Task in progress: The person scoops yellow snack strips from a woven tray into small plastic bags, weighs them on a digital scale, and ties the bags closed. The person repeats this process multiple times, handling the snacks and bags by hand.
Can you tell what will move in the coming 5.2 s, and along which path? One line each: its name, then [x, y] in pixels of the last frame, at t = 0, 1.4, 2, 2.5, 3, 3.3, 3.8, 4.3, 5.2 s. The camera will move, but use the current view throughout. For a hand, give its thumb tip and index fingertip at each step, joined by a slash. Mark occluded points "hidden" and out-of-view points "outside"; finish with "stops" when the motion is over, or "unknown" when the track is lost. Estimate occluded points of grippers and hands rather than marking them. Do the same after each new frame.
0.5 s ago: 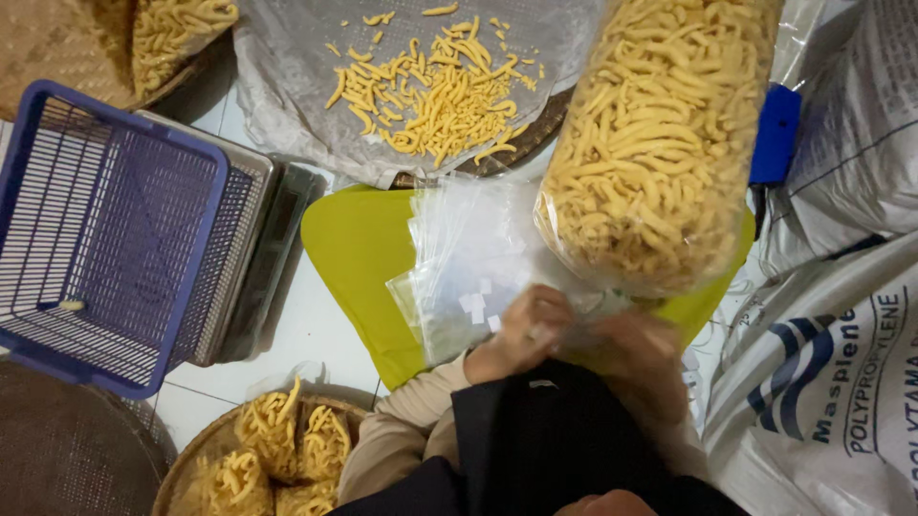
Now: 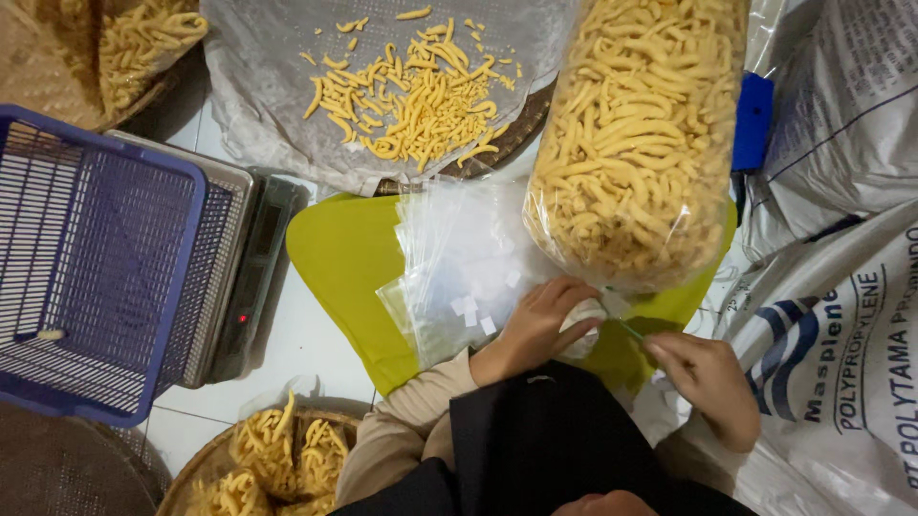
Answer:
large clear bag of yellow snack strips: [641, 136] [646, 87] [641, 105] [633, 128] [609, 114] [614, 113] [633, 95] [634, 86] [634, 199]
thin green tie string: [627, 328] hidden hidden hidden hidden hidden hidden [884, 361] hidden
left hand: [594, 323]/[593, 296] [561, 317]/[550, 317] [525, 310]/[505, 307] [472, 290]/[460, 280] [541, 330]/[539, 318] [516, 295]/[505, 293] [547, 251]/[558, 238] [515, 276]/[531, 270] [401, 95]/[376, 94]
right hand: [653, 351]/[648, 343] [642, 307]/[646, 297] [646, 330]/[668, 333] [716, 394]/[712, 386] [647, 310]/[666, 312] [703, 118]/[694, 137] [628, 80]/[620, 96] [597, 72]/[583, 82] [690, 90]/[673, 77]

